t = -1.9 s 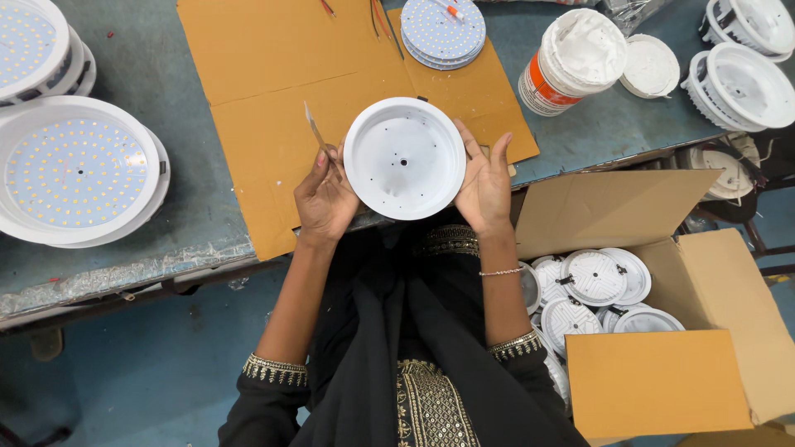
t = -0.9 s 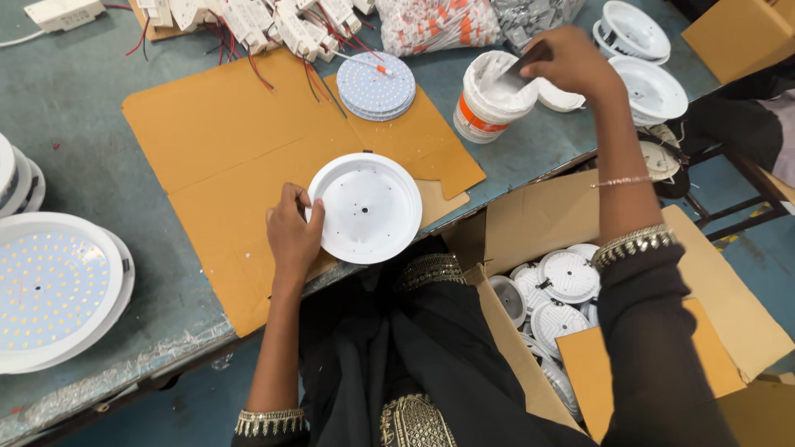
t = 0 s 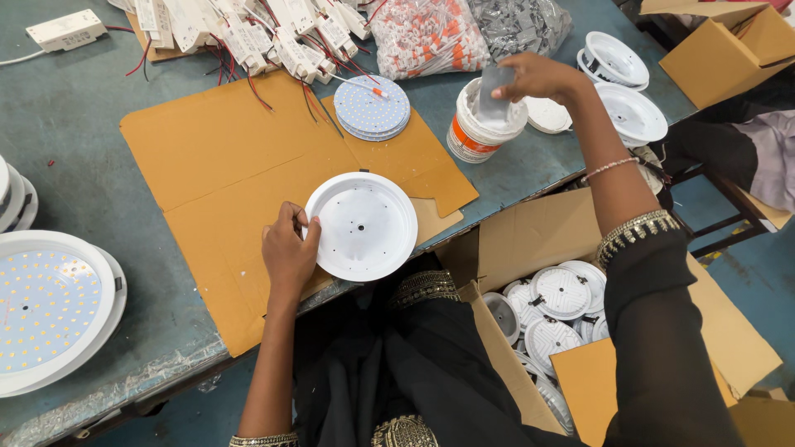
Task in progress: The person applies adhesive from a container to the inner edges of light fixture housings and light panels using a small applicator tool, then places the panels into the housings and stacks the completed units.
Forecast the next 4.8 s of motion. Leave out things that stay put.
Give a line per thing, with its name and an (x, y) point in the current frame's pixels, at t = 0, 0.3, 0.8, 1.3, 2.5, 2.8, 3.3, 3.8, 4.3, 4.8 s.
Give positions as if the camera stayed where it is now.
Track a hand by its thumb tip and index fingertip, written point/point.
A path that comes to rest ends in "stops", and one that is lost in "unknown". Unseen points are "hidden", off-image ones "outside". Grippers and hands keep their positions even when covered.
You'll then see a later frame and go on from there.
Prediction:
round white light housing: (360, 226) (361, 226) (360, 225) (363, 224) (358, 221) (365, 219) (387, 225) (388, 209) (381, 210) (393, 216)
flat metal scraper: (494, 93) (490, 104) (508, 92) (523, 76) (368, 213) (376, 224) (404, 183) (395, 227) (405, 236) (401, 242)
left hand: (317, 220)/(304, 225) (318, 220)/(305, 225) (316, 214)/(302, 213) (318, 210)/(310, 228) (306, 201)/(306, 223) (312, 197)/(323, 201) (365, 200)/(365, 208) (361, 182)/(365, 187) (346, 169)/(348, 185) (365, 187)/(366, 182)
right hand: (489, 96)/(490, 72) (489, 116)/(487, 102) (506, 93)/(501, 86) (531, 70)/(527, 71) (386, 242)/(366, 217) (403, 238)/(385, 226) (396, 184)/(402, 195) (388, 228)/(372, 210) (427, 244)/(403, 234) (409, 251)/(401, 233)

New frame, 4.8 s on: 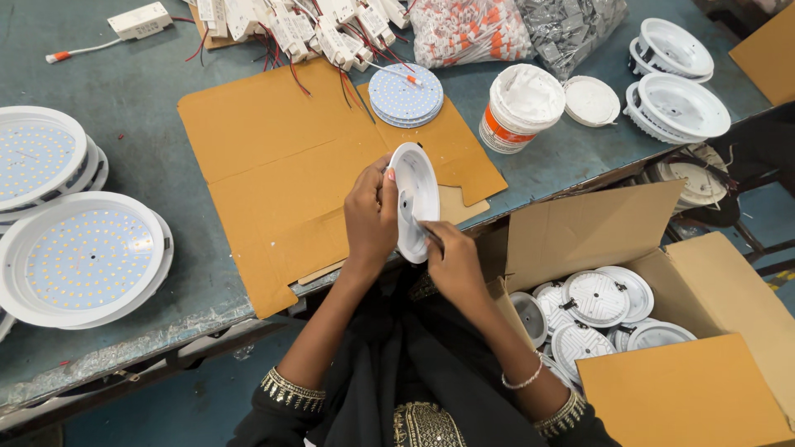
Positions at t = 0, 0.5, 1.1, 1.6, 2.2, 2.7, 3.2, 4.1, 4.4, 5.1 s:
round white light housing: (414, 202) (413, 210) (411, 206) (413, 203) (420, 209) (428, 210) (425, 203) (429, 204) (429, 210) (403, 196)
flat metal scraper: (422, 230) (434, 189) (423, 187) (436, 217) (440, 205) (429, 197) (401, 200) (415, 247) (440, 192) (447, 185)
left hand: (388, 172)/(391, 168) (384, 186)/(385, 173) (379, 185)/(384, 186) (372, 187)/(378, 174) (380, 196)/(384, 190) (385, 195)/(389, 194) (381, 183)/(385, 168) (385, 187)/(390, 188) (380, 189)/(385, 182) (338, 149)/(327, 156)
right hand: (429, 239)/(423, 221) (430, 198)/(428, 184) (424, 193)/(414, 180) (431, 219)/(423, 204) (432, 205)/(440, 204) (420, 202)/(424, 198) (407, 210)/(398, 188) (411, 253)/(411, 231) (434, 200)/(434, 181) (452, 186)/(448, 179)

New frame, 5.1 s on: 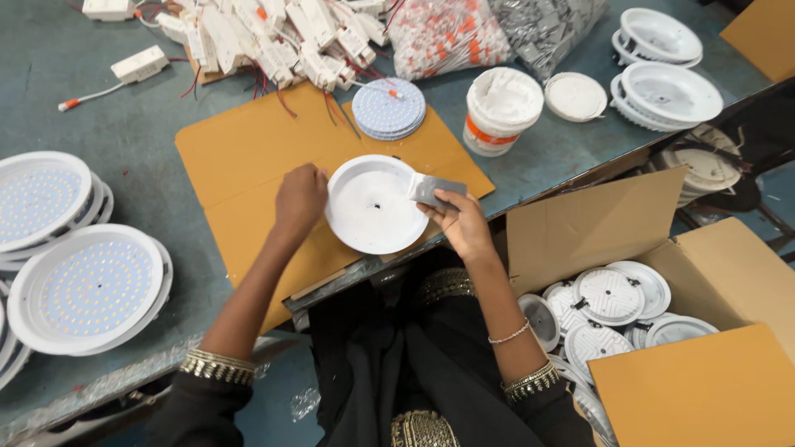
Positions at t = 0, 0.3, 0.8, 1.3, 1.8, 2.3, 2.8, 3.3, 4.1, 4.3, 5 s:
flat metal scraper: (436, 191) (449, 188) (465, 191) (402, 191) (329, 254) (345, 231) (372, 258) (360, 238) (384, 226) (398, 251) (387, 235)
round LED panel: (388, 104) (394, 103) (394, 100) (360, 197) (318, 232) (334, 237) (353, 242) (359, 243) (356, 245) (353, 249) (336, 230)
left hand: (327, 164)/(318, 172) (409, 114)/(361, 74) (421, 111)/(358, 60) (305, 194)/(355, 166) (270, 231)/(343, 194) (297, 221)/(352, 202) (320, 223)/(372, 212) (331, 221)/(380, 215) (317, 222)/(378, 210) (310, 227)/(372, 215) (337, 252)/(344, 193)
right hand: (441, 192)/(436, 185) (455, 189)/(449, 181) (474, 194)/(470, 186) (412, 205)/(401, 184) (362, 276)/(325, 251) (388, 242)/(361, 222) (390, 262)/(364, 244) (380, 243)/(366, 226) (407, 231)/(385, 214) (414, 255)/(392, 237) (389, 244)/(393, 229)

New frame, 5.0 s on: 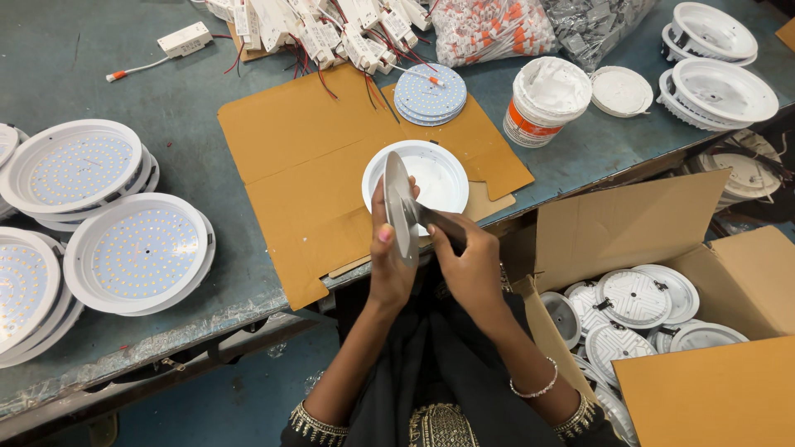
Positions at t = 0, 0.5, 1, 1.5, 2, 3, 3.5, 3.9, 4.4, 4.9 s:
round white light housing: (420, 187) (420, 187) (420, 187) (420, 187) (420, 187) (418, 184) (420, 185) (420, 184) (413, 181) outside
flat metal scraper: (430, 220) (432, 251) (432, 221) (449, 221) (419, 204) (505, 141) (503, 143) (503, 141) (508, 133) (504, 134)
round LED panel: (399, 206) (402, 210) (397, 208) (402, 210) (413, 204) (419, 187) (420, 190) (425, 185) (423, 176) outside
left hand: (387, 231)/(389, 175) (408, 243)/(387, 175) (390, 238)/(381, 176) (394, 237)/(387, 179) (412, 235)/(405, 187) (446, 202)/(427, 163) (437, 212)/(430, 174) (449, 202)/(420, 164) (389, 190)/(388, 192) outside
right hand: (431, 228)/(435, 214) (435, 259)/(430, 239) (432, 226)/(433, 213) (443, 232)/(439, 217) (423, 220)/(421, 197) (508, 147)/(504, 141) (505, 148)/(500, 143) (506, 146)/(508, 140) (509, 136)/(506, 129) (504, 138)/(501, 129)

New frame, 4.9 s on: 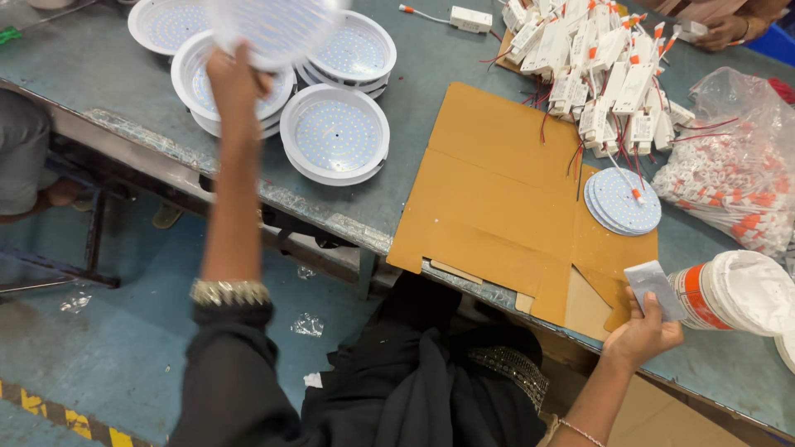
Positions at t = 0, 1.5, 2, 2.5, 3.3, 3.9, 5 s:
flat metal scraper: (653, 292) (464, 244) (459, 219) (434, 216) (455, 216) (474, 222) (554, 291)
round white light housing: outside outside outside outside outside (539, 285) (545, 287)
left hand: (243, 34)/(253, 46) (433, 258)/(441, 260) (457, 230)/(450, 238) (421, 221)/(426, 224) (453, 233)/(448, 244) (467, 238)/(459, 252) (511, 238)/(495, 254)
right hand: (651, 294)/(655, 285) (484, 271)/(480, 263) (591, 418)/(579, 395) outside outside (595, 271)/(584, 268) (555, 314)/(555, 287)

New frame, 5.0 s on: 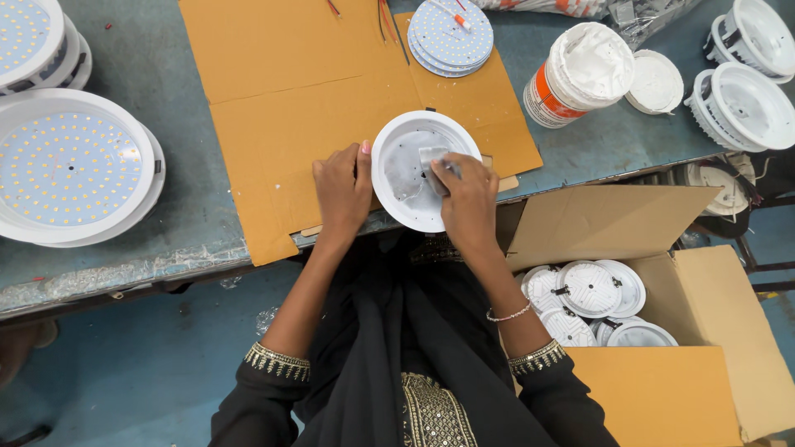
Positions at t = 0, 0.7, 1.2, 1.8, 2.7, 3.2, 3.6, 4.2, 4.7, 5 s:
flat metal scraper: (436, 169) (436, 175) (456, 193) (399, 158) (647, 9) (602, 42) (583, 57) (598, 57) (588, 63) (596, 55)
right hand: (448, 189)/(434, 165) (452, 195)/(438, 182) (448, 197)/(444, 191) (406, 176)/(399, 154) (642, 19)/outside (607, 47)/(610, 26) (584, 61)/(585, 45) (600, 57)/(598, 44) (587, 70)/(585, 54) (591, 53)/(593, 39)

